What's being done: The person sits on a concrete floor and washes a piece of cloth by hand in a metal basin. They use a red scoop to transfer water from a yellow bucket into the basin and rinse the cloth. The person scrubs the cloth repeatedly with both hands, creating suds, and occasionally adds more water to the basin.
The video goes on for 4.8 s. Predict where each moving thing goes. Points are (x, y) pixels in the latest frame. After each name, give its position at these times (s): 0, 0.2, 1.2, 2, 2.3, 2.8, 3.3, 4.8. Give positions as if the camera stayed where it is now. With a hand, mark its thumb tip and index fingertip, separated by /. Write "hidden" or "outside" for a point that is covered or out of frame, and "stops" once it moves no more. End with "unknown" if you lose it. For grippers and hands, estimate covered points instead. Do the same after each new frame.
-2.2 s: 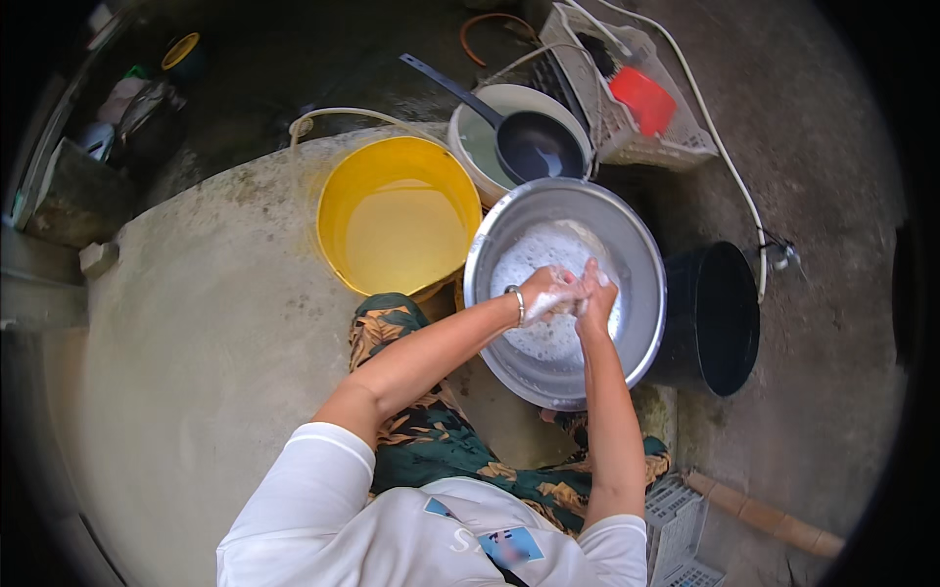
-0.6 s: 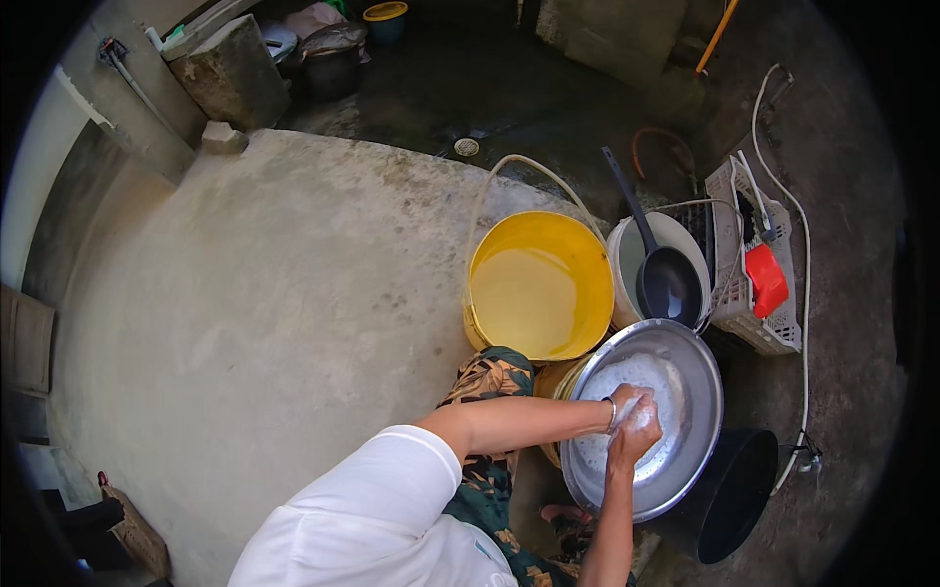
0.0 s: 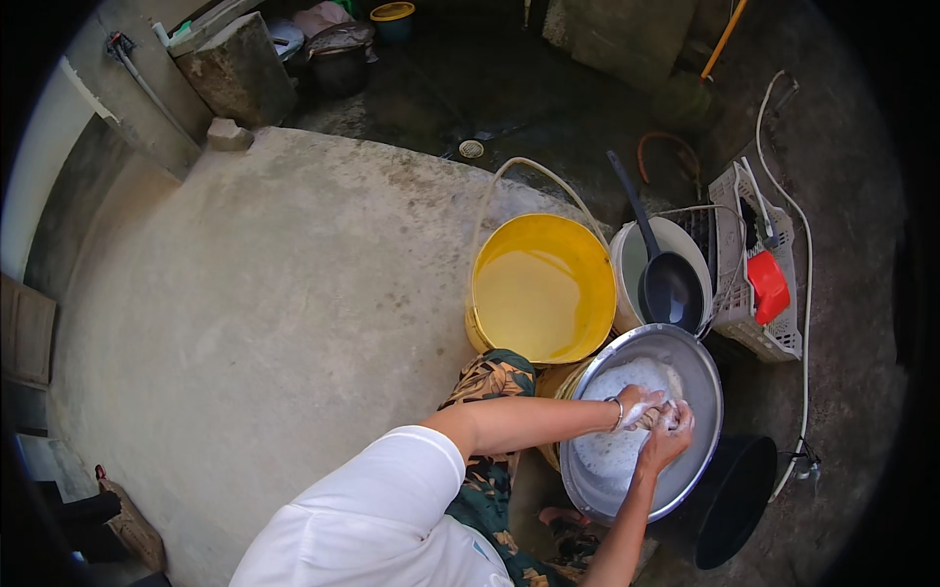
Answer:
small beige cloth: (656, 415) (648, 415) (640, 414) (646, 401) (640, 406) (674, 422) (651, 417) (630, 390)
left hand: (664, 389)/(659, 407) (663, 394)/(659, 410) (655, 386)/(646, 405) (634, 383)/(633, 364) (644, 384)/(647, 373) (660, 437)/(662, 427) (637, 404)/(638, 386) (636, 378)/(639, 383)
right hand: (666, 405)/(670, 404) (655, 400)/(652, 405) (656, 398)/(648, 404) (667, 415)/(671, 414) (660, 411)/(666, 407) (720, 398)/(713, 395) (696, 418)/(698, 421) (634, 397)/(640, 398)

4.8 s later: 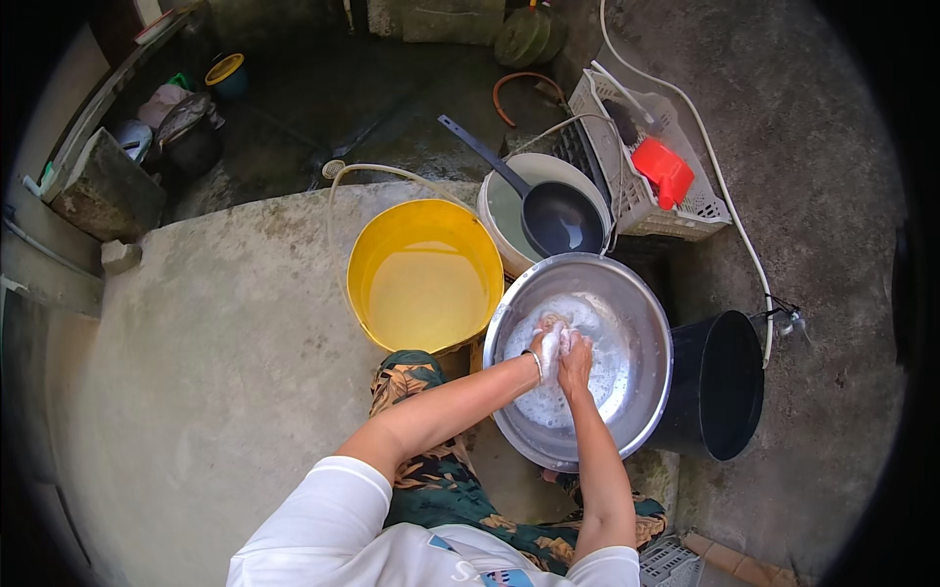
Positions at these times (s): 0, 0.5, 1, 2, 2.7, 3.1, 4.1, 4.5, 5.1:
small beige cloth: (557, 330) (567, 334) (554, 338) (551, 344) (554, 344) (564, 344) (547, 346) (566, 347) (570, 338)
left hand: (557, 317)/(563, 319) (562, 321)/(571, 324) (559, 321)/(572, 322) (557, 325)/(578, 320) (551, 329)/(572, 321) (567, 329)/(584, 322) (557, 316)/(576, 318) stops
right hand: (562, 335)/(570, 333) (567, 331)/(569, 319) (561, 336)/(569, 320) (556, 341)/(570, 318) (562, 333)/(568, 316) (569, 334)/(577, 316) (557, 335)/(563, 320) (582, 331)/(583, 321) (595, 317)/(578, 321)

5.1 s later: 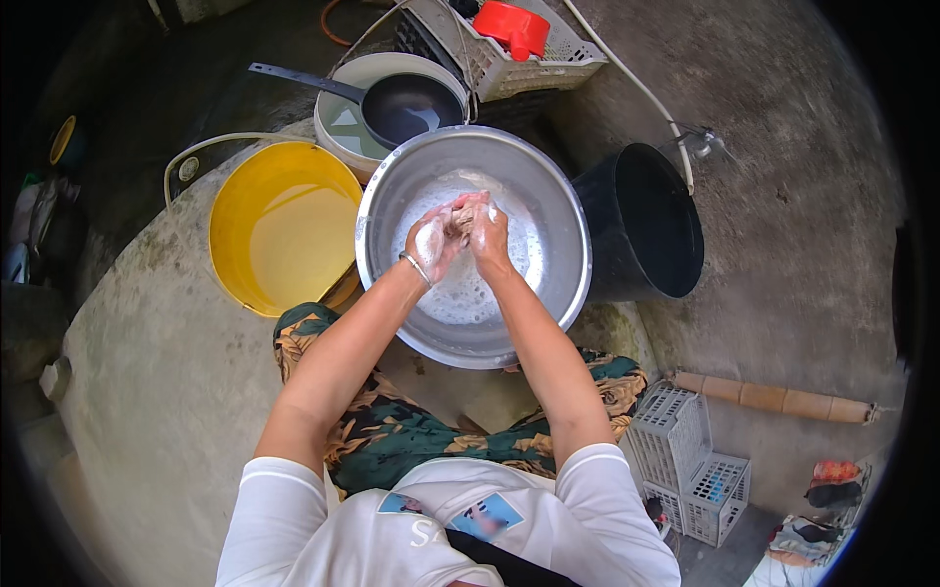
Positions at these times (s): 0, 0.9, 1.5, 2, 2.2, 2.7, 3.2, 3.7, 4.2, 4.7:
small beige cloth: (460, 223) (402, 210) (402, 217) (460, 255) (451, 239) (459, 234) (460, 241) (465, 241) (452, 242) (469, 249)
left hand: (446, 208)/(458, 198) (409, 192)/(409, 192) (405, 197)/(405, 195) (448, 210)/(468, 224) (458, 207)/(471, 215) (458, 216)/(471, 214) (445, 213)/(470, 208) (456, 227)/(462, 229) (446, 210)/(461, 213) (460, 214)/(480, 205)
right hand: (478, 191)/(462, 202) (505, 315)/(476, 294) (418, 262)/(416, 243) (473, 244)/(466, 231) (452, 230)/(455, 216) (452, 219)/(444, 196) (453, 231)/(451, 224) (459, 218)/(456, 226) (454, 228)/(452, 208) (462, 212)/(467, 189)

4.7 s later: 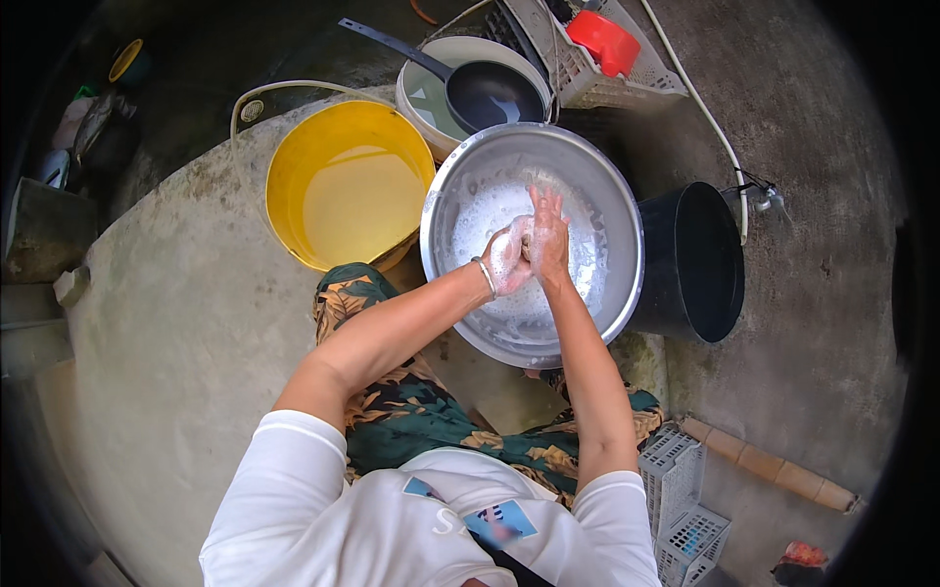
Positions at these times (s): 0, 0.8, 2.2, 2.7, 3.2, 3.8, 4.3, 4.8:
small beige cloth: (527, 247) (524, 231) (478, 205) (517, 239) (521, 245) (514, 239) (541, 239) (568, 250)
left hand: (526, 210)/(547, 206) (497, 190)/(497, 193) (487, 187)/(481, 184) (513, 216)/(537, 221) (515, 212)/(526, 216) (522, 216)/(541, 224) (529, 212)/(543, 220) (578, 259)/(570, 272)
right hand: (529, 209)/(537, 188) (548, 216)/(564, 209) (512, 281)/(504, 264) (526, 225)/(529, 219) (537, 234)/(532, 233) (542, 230)/(540, 230) (552, 226)/(550, 234) (581, 211)/(570, 215)

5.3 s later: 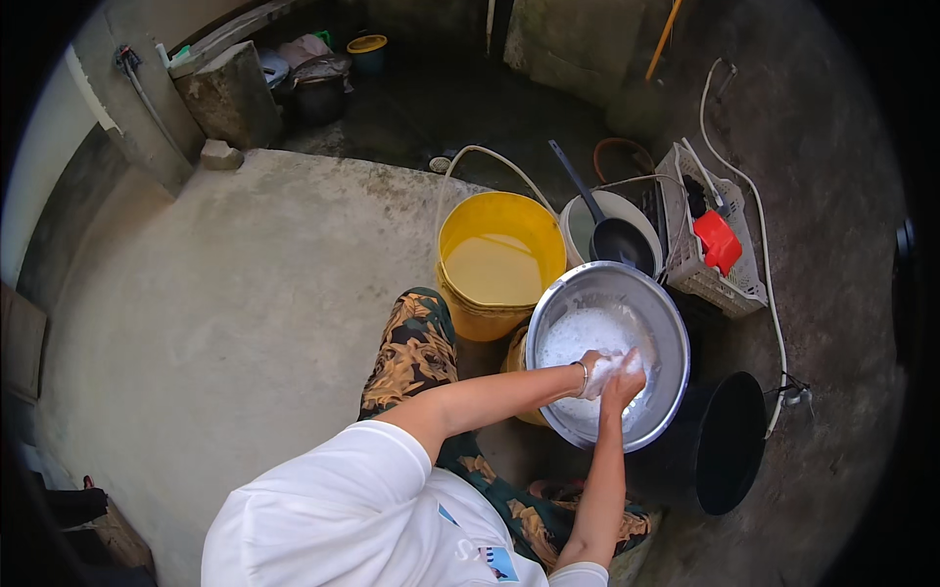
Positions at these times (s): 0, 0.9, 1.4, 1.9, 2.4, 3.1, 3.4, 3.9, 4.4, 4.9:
small beige cloth: (614, 371) (599, 369) (611, 376) (619, 356) (599, 360) (610, 364) (615, 368) (596, 361) (602, 361) (594, 354)
left hand: (621, 353)/(622, 366) (609, 344)/(611, 355) (616, 370)/(609, 374) (612, 348)/(615, 350) (604, 347)/(606, 360) (594, 337)/(606, 348) (616, 350)/(618, 367) (593, 336)/(604, 345) stops
right hand: (628, 351)/(619, 361) (623, 347)/(619, 354) (629, 347)/(621, 355) (633, 352)/(631, 353) (622, 343)/(613, 355) (628, 343)/(616, 355) (634, 344)/(629, 364) (617, 339)/(608, 349) (619, 349)/(624, 342) (615, 344)/(611, 346)

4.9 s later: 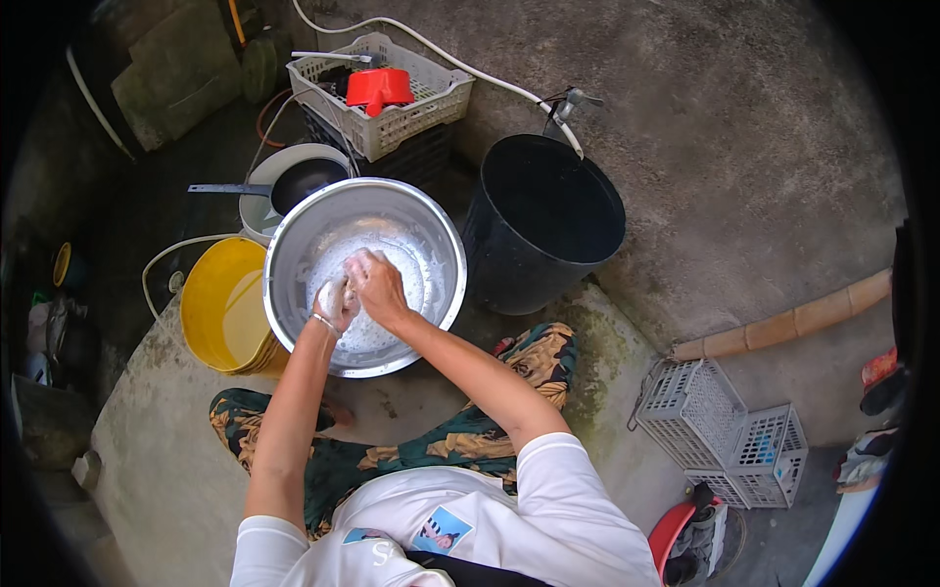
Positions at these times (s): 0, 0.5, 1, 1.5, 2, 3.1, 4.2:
small beige cloth: (351, 288) (375, 284) (365, 268) (363, 305) (350, 276) (366, 266) (364, 284)
left hand: (343, 270)/(354, 274) (364, 274)/(375, 273) (351, 260)/(363, 261) (345, 254)/(363, 260) (346, 250)/(353, 273) (353, 258)/(354, 275) (346, 266)/(358, 264)
right hand: (347, 267)/(351, 269) (368, 251)/(375, 260) (371, 230)/(380, 235) (350, 260)/(355, 264) (375, 256)/(370, 257) (379, 260)/(379, 253) (357, 255)/(363, 260)

